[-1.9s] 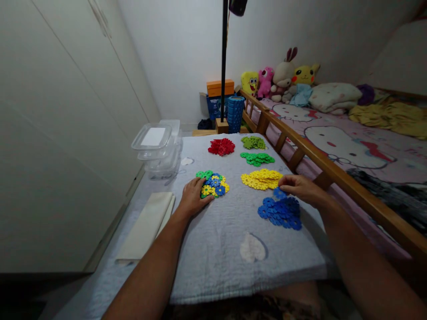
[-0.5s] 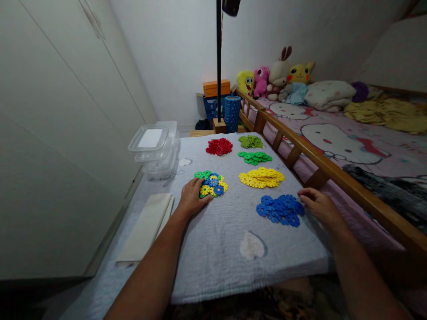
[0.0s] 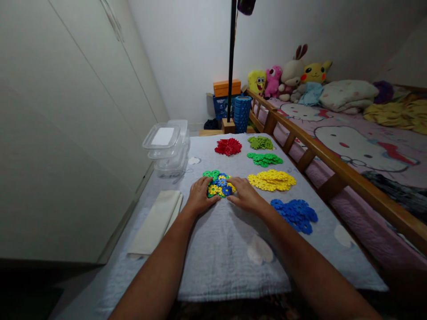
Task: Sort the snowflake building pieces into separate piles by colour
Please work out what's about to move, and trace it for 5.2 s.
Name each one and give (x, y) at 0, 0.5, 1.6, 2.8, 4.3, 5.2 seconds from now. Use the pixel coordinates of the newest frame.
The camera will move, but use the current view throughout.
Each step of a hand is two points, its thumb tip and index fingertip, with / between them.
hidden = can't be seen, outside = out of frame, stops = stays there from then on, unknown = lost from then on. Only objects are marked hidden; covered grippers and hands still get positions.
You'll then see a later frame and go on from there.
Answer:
blue snowflake piece: (227, 190) (225, 190) (231, 181) (273, 207) hidden hidden
blue snowflake piece: hidden hidden (231, 189) (231, 189) (271, 197) hidden
right hand: (229, 196)/(225, 184) (226, 193)/(222, 191) (232, 182)/(231, 182) (271, 208)/(266, 206) (272, 194)/(269, 194) (229, 190)/(227, 180)

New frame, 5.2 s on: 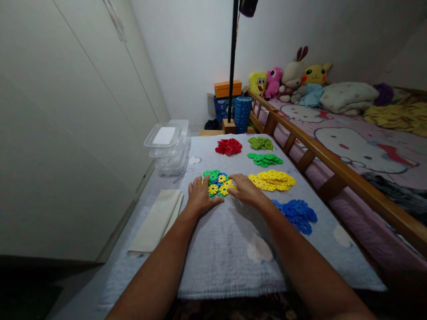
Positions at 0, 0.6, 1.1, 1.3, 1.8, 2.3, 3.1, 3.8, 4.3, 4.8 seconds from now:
green snowflake piece: hidden hidden hidden hidden hidden hidden hidden (222, 185) (230, 177) (255, 154)
left hand: (222, 199)/(211, 177) (222, 198)/(216, 176) (223, 195)/(220, 175) (222, 202)/(213, 175) (221, 200)/(211, 178) (222, 201)/(214, 175) (216, 200)/(214, 182) (216, 193)/(213, 177) (217, 194)/(211, 179) (222, 197)/(215, 177)
right hand: (229, 190)/(227, 179) (219, 185)/(220, 173) (224, 188)/(219, 176) (226, 183)/(223, 172) (222, 185)/(217, 176) (232, 180)/(227, 176) (227, 188)/(227, 183) (224, 185)/(225, 184) (230, 177)/(232, 180) (254, 156)/(255, 156)

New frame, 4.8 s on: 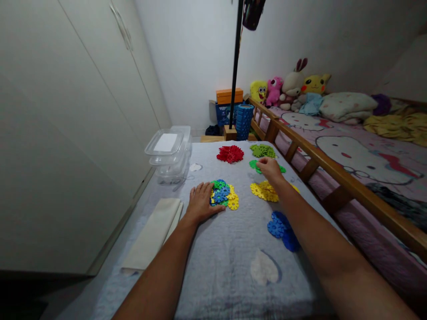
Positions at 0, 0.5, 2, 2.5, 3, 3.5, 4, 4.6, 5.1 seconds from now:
green snowflake piece: (258, 163) (271, 165) hidden hidden hidden hidden hidden hidden hidden
green snowflake piece: hidden hidden (224, 180) (266, 165) hidden hidden hidden hidden hidden
right hand: (256, 164)/(257, 164) (274, 166)/(271, 165) (227, 182)/(225, 179) (264, 165)/(264, 165) (260, 167)/(258, 165) (225, 202)/(224, 191) (227, 199)/(224, 190) (230, 198)/(225, 188) (231, 199)/(229, 187)

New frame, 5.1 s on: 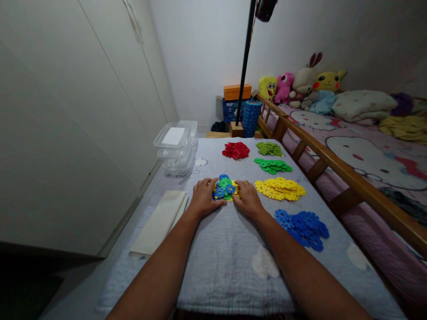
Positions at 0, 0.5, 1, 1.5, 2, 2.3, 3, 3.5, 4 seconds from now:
blue snowflake piece: hidden hidden hidden (231, 189) (238, 184) (269, 197) (281, 214) hidden hidden
right hand: (235, 194)/(234, 183) (238, 196)/(236, 185) (237, 193)/(232, 183) (234, 192)/(231, 190) (245, 184)/(242, 186) (272, 193)/(268, 194) (285, 210)/(278, 210) (234, 195)/(234, 189) (242, 191)/(242, 183)

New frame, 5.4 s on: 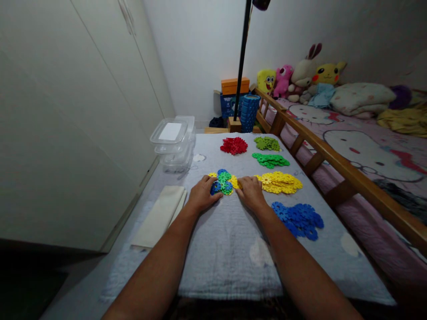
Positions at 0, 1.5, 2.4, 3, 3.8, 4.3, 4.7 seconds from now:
yellow snowflake piece: (235, 183) (273, 181) hidden hidden hidden hidden hidden
yellow snowflake piece: hidden (238, 185) (236, 183) (241, 187) (240, 188) (241, 188) (249, 182)
right hand: (237, 189)/(237, 183) (274, 180)/(270, 177) (237, 190)/(237, 185) (244, 183)/(241, 181) (239, 191)/(240, 185) (241, 192)/(240, 183) (250, 185)/(249, 177)

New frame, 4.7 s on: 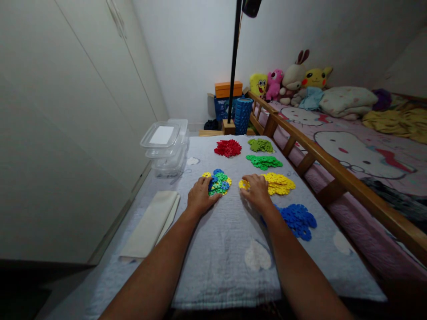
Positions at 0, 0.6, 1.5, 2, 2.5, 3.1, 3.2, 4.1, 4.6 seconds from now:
yellow snowflake piece: (244, 184) (280, 180) hidden hidden hidden hidden hidden hidden hidden
yellow snowflake piece: hidden hidden (227, 184) (227, 187) (229, 191) (255, 181) (263, 179) (269, 180) hidden
right hand: (244, 187)/(243, 179) (278, 180)/(279, 175) (226, 192)/(224, 182) (228, 192)/(226, 181) (226, 194)/(226, 182) (254, 183)/(255, 176) (262, 181)/(263, 174) (268, 183)/(266, 179) (238, 187)/(233, 179)

